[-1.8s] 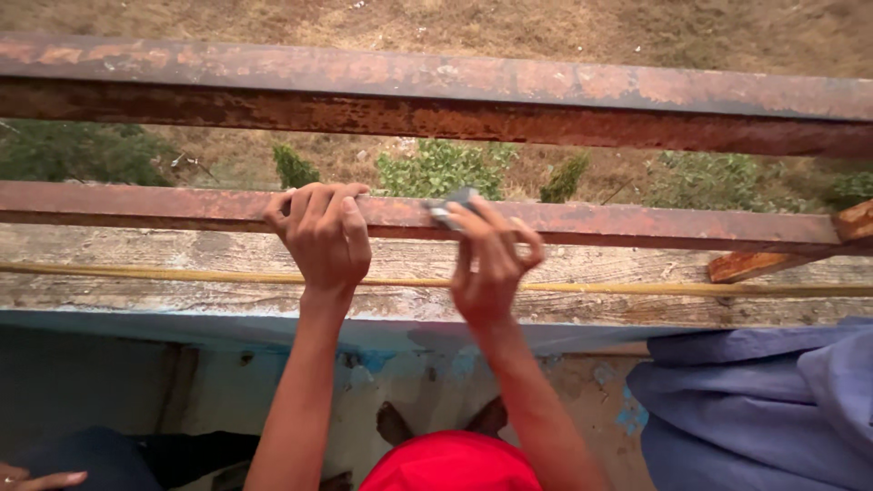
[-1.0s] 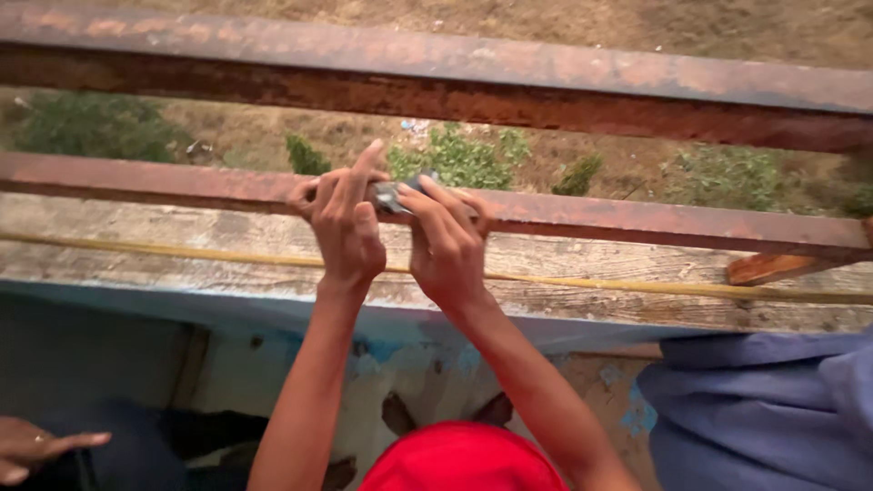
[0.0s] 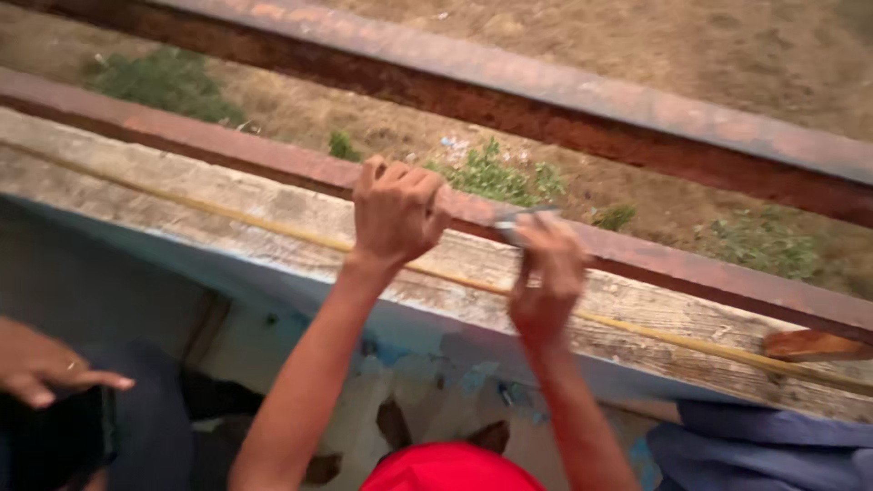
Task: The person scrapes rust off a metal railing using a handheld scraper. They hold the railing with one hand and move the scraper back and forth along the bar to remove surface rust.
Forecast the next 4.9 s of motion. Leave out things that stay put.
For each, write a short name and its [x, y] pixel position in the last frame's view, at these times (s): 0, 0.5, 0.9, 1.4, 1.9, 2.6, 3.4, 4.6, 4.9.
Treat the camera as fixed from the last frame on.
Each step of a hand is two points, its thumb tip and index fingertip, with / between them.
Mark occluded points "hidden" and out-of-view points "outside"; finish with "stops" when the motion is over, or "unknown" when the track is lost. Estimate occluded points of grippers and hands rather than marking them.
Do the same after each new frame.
folded dark gray sandpaper scraper: [525, 224] [535, 222] [554, 225] [563, 237] [557, 238] [506, 233] [530, 233] [518, 221] [582, 240]
left hand: [442, 202]/[432, 199] [455, 182]/[436, 194] [442, 180]/[431, 196] [437, 180]/[431, 191] [435, 181]/[427, 193] [431, 184]/[426, 188] [432, 184]/[429, 182] [434, 183]/[427, 190] [438, 185]/[432, 185]
right hand: [528, 241]/[522, 229] [539, 235]/[532, 222] [554, 240]/[552, 229] [561, 250]/[556, 238] [554, 249]/[551, 242] [512, 253]/[502, 238] [528, 250]/[522, 237] [518, 235]/[512, 223] [574, 253]/[572, 243]

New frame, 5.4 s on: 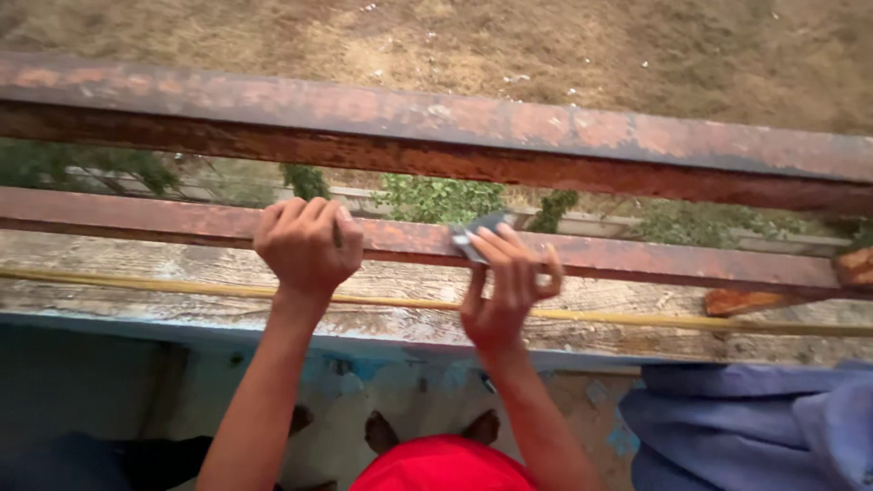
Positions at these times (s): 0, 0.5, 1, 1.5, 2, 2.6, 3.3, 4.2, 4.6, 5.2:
folded dark gray sandpaper scraper: [480, 236] [459, 232] [431, 229] [444, 233] [423, 232] [442, 236] [452, 245] [492, 233] [475, 240] [544, 248]
right hand: [478, 256]/[473, 241] [472, 251]/[461, 239] [447, 248]/[437, 238] [456, 250]/[447, 238] [438, 253]/[430, 243] [456, 258]/[450, 252] [468, 258]/[458, 250] [506, 246]/[498, 234] [491, 256]/[478, 248] [550, 264]/[542, 255]

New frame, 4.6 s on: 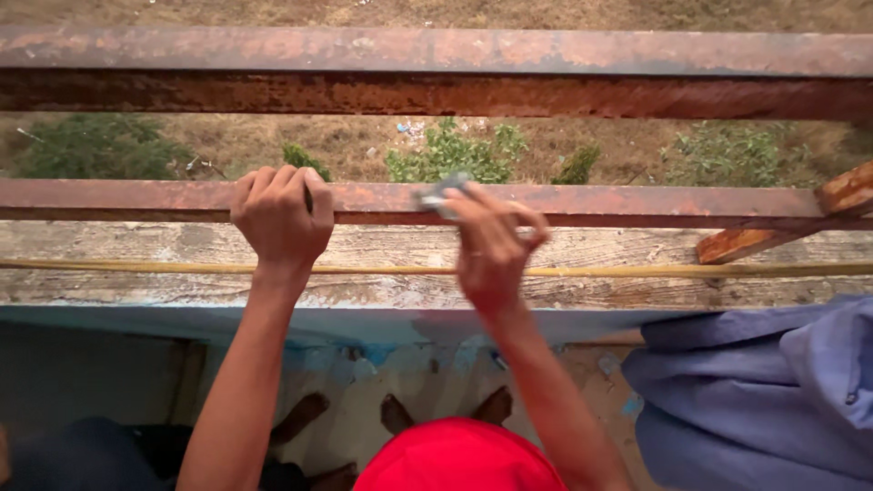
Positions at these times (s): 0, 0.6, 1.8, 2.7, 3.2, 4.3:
folded dark gray sandpaper scraper: [445, 196] [515, 199] [413, 240] [420, 241] [532, 173] [404, 49]
left hand: [310, 171]/[307, 187] [313, 170]/[308, 187] [309, 174]/[309, 191] [314, 172]/[313, 187] [321, 195]/[328, 196] outside/[307, 38]
right hand: [463, 212]/[448, 204] [523, 215]/[514, 207] [439, 254]/[412, 229] [444, 247]/[415, 231] [538, 228]/[537, 187] [412, 82]/[409, 58]

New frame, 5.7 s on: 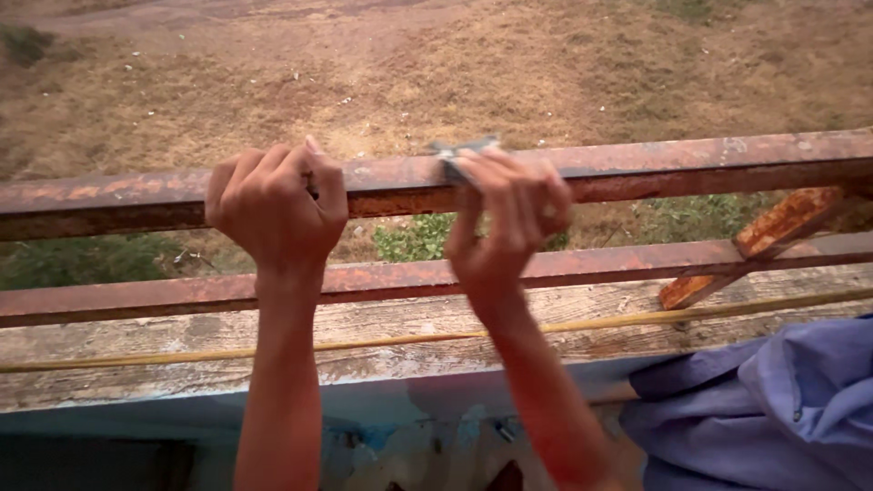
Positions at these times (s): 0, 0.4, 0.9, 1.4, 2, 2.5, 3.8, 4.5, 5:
folded dark gray sandpaper scraper: [467, 158] [463, 163] [436, 167] [450, 161] [443, 156] [403, 163] [481, 164] [521, 163] [501, 161]
left hand: [307, 148]/[311, 174] [305, 148]/[311, 170] [303, 149]/[309, 171] [319, 141]/[319, 160] [314, 135]/[321, 154] [318, 137]/[321, 154] [321, 140]/[324, 158] [317, 144]/[322, 161] [315, 147]/[321, 166]
right hand: [453, 171]/[455, 169] [472, 168]/[466, 170] [456, 172]/[443, 171] [466, 166]/[457, 163] [457, 158]/[448, 152] [416, 170]/[411, 165] [500, 176]/[491, 176] [537, 177]/[529, 177] [517, 171]/[507, 171]

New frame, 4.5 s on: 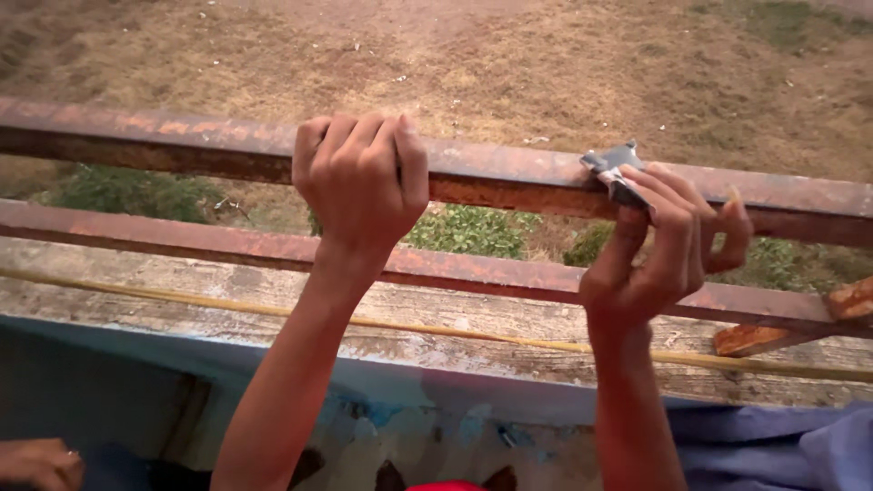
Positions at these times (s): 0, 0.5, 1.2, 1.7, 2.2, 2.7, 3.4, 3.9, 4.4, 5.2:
folded dark gray sandpaper scraper: [617, 173] [594, 167] [518, 157] [509, 167] [469, 214] [499, 202] [465, 149] [482, 158] [455, 153] [563, 170]
left hand: [403, 118]/[401, 137] [401, 121]/[399, 141] [388, 126]/[393, 137] [390, 124]/[394, 137] [382, 122]/[389, 149] [389, 122]/[391, 144] [409, 117]/[403, 139] [411, 117]/[405, 138] [406, 126]/[405, 135] [389, 115]/[410, 134]
right hand: [633, 191]/[622, 190] [610, 181]/[598, 179] [528, 170]/[517, 167] [519, 184]/[507, 175] [491, 235]/[468, 221] [516, 225]/[497, 213] [486, 165]/[472, 155] [479, 173]/[483, 164] [463, 177]/[456, 173] [572, 175]/[563, 178]

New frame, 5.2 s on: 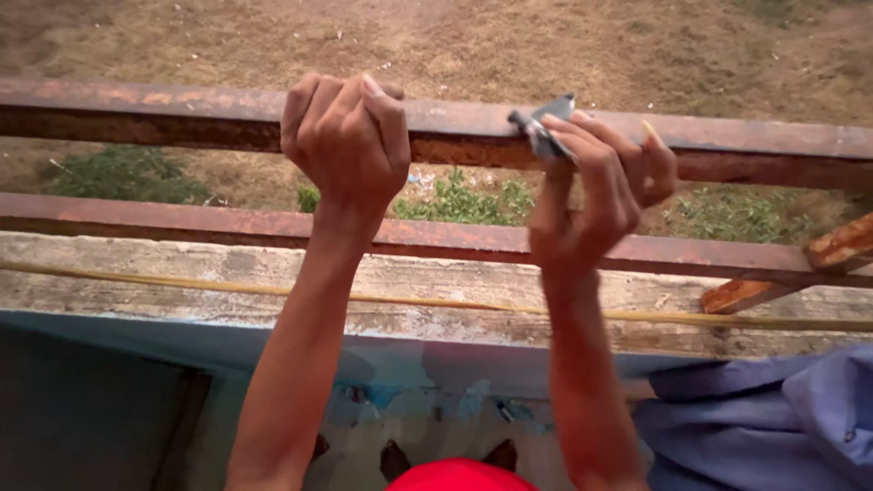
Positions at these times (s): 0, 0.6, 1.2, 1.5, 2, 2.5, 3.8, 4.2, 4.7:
folded dark gray sandpaper scraper: [544, 127] [484, 129] [453, 119] [518, 130] [565, 123] [514, 121] [506, 120] [483, 118] [516, 125]
left hand: [369, 78]/[391, 99] [370, 91]/[389, 101] [365, 97]/[394, 96] [373, 91]/[395, 96] [372, 99]/[399, 98] [366, 83]/[396, 94] [375, 93]/[400, 102] stops
right hand: [554, 131]/[545, 135] [497, 148]/[496, 140] [467, 140]/[464, 136] [538, 125]/[531, 123] [575, 127]/[566, 129] [523, 125]/[516, 125] [529, 131]/[523, 128] [503, 136]/[496, 127] [509, 140]/[504, 128]

